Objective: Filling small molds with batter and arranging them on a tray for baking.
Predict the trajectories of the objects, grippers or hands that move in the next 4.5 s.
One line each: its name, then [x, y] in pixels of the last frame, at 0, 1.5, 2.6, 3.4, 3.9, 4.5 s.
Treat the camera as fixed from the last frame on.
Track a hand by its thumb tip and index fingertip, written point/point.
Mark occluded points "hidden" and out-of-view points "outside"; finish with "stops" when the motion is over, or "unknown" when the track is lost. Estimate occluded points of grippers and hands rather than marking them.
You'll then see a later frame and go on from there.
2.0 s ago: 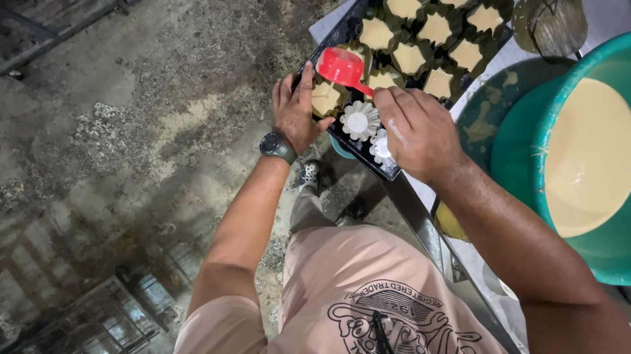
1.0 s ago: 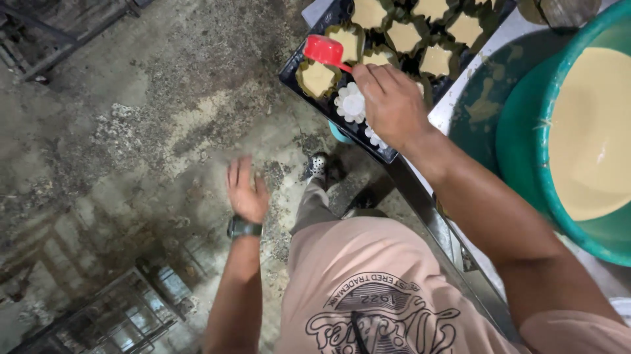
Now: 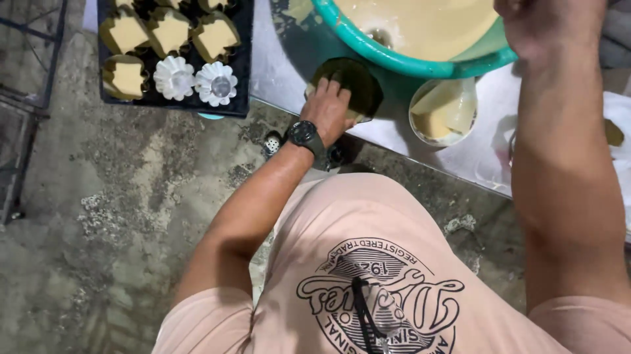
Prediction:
round banana leaf liner: hidden [332, 81] [343, 83] [318, 70] [163, 57] [225, 98]
left hand: [354, 125]/[346, 98] [340, 106]/[341, 94] [355, 128]/[347, 97] [297, 68]/[288, 53] [169, 88]/[136, 67] [246, 126]/[247, 94]
right hand: outside outside/[539, 8] outside/[527, 10] outside outside outside

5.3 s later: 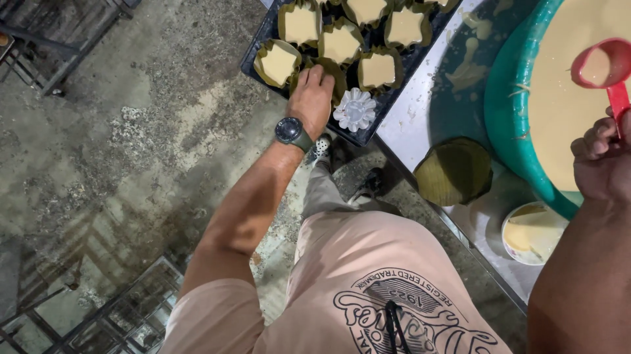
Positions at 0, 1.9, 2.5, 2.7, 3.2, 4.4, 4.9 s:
red measuring scoop: [601, 65] outside outside outside outside hidden [560, 77]
round banana leaf liner: hidden hidden [469, 163] [444, 131] [327, 90] [332, 90] [324, 79]
left hand: [323, 92]/[329, 80] [483, 80]/[494, 55] [451, 191]/[463, 183] [419, 122]/[423, 109] [321, 119]/[337, 102] [338, 105]/[349, 90] [332, 92]/[339, 85]
right hand: [630, 122]/[612, 126] outside outside outside outside unknown

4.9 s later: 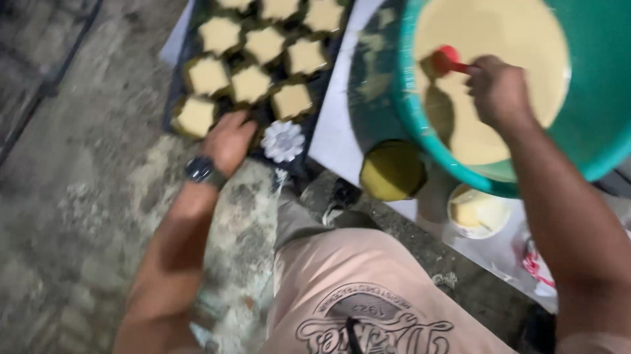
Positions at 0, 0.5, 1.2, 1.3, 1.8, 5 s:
red measuring scoop: [444, 60] [420, 99] [399, 82] [355, 89] [242, 122] hidden
round banana leaf liner: [238, 124] [240, 124] [251, 130] [250, 131] [242, 117] [242, 117]
left hand: [249, 133]/[254, 124] [242, 134]/[250, 124] [272, 143]/[239, 112] [273, 145]/[228, 106] [274, 142]/[211, 104] [392, 192]/[388, 149]
right hand: [477, 72]/[471, 72] [459, 102]/[450, 105] [443, 100]/[434, 102] [397, 103]/[388, 104] [285, 135]/[273, 128] [576, 87]/[563, 116]

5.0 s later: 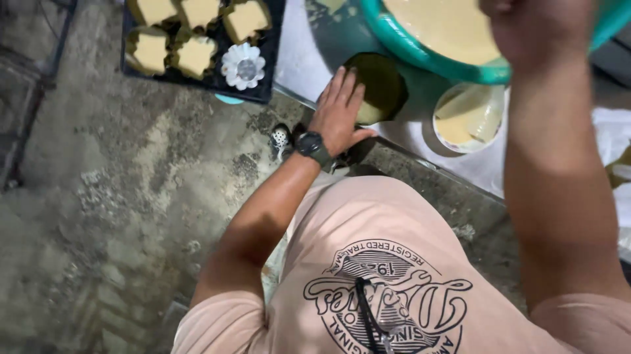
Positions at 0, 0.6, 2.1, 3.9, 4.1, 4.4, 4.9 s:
round banana leaf liner: [373, 88] [369, 97] [384, 101] [384, 101] [383, 104] [357, 94] [307, 119]
left hand: [372, 132]/[361, 85] [368, 135]/[364, 124] [384, 134]/[374, 102] [374, 150]/[372, 128] [376, 145]/[379, 133] [340, 92]/[339, 81] [299, 112]/[301, 99]
right hand: outside/[549, 1] [580, 38]/[570, 54] [570, 33]/[564, 51] [576, 29]/[578, 62] [582, 25]/[582, 63] [600, 20]/[598, 46] outside/[573, 13]

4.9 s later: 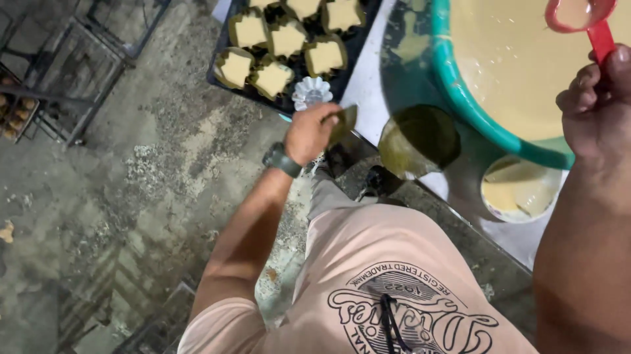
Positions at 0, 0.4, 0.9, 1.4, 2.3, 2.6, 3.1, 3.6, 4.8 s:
red measuring scoop: [582, 11] [566, 8] [575, 7] [579, 8] [553, 18] [512, 26] [452, 45] [475, 62] [291, 70]
round banana leaf liner: [341, 124] [316, 102] [314, 99] [317, 101] [316, 113] [314, 114] [309, 112] [314, 107] [361, 64]
left hand: [334, 117]/[339, 105] [306, 87]/[303, 70] [310, 114]/[321, 99] [312, 117]/[323, 104] [309, 119]/[324, 111] [308, 117]/[319, 111] [305, 113]/[318, 100] [314, 113]/[309, 107] [293, 133]/[239, 113]
right hand: [619, 68]/[606, 78] [608, 68]/[587, 85] [612, 74]/[594, 75] [617, 72]/[603, 82] [578, 42]/[576, 51] [529, 50]/[528, 46] [494, 61]/[483, 46] [519, 80]/[506, 85] [347, 101]/[333, 89]

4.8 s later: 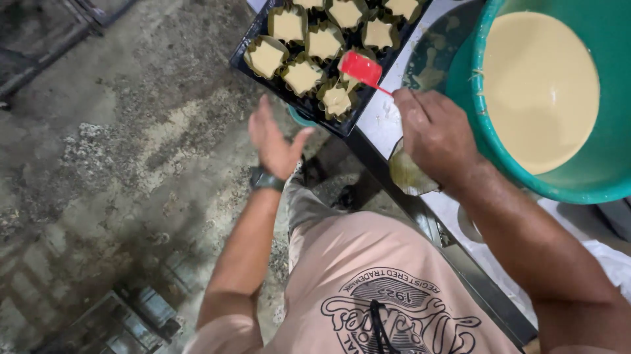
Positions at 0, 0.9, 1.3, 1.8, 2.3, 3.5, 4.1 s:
red measuring scoop: [361, 68] [399, 88] [392, 76] [406, 81] [416, 102] [420, 94] [512, 233]
left hand: [313, 132]/[263, 100] [267, 229]/[253, 229] [258, 253]/[246, 255] [238, 243]/[229, 244] [237, 250]/[230, 252] [250, 215]/[235, 206] [235, 191]/[230, 187]
right hand: [406, 110]/[398, 95] [444, 126]/[433, 108] [427, 112]/[424, 110] [436, 127]/[433, 112] [435, 148]/[434, 127] [428, 125]/[423, 123] [519, 262]/[523, 264]

